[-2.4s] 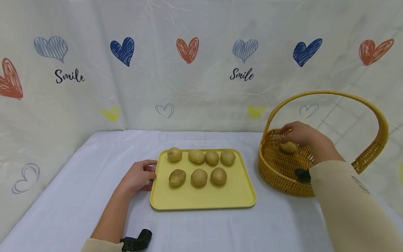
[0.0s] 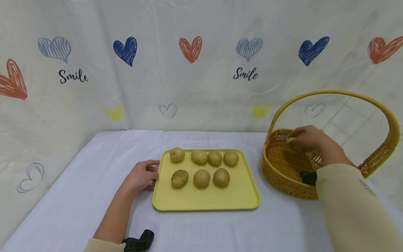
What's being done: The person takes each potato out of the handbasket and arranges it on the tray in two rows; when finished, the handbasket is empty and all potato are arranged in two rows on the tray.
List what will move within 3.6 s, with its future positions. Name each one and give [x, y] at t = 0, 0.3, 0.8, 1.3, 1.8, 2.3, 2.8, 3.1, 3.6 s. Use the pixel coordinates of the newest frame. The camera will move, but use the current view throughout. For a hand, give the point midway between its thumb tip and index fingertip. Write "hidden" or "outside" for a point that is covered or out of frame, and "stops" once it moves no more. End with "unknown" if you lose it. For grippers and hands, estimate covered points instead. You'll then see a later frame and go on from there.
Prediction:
yellow-brown potato: [294, 143] [294, 138] [292, 134] [293, 129] [290, 131] [284, 138] [265, 147] [251, 157] hidden
right hand: [296, 140] [294, 135] [294, 129] [295, 123] [294, 125] [290, 134] [270, 146] [254, 156] unknown

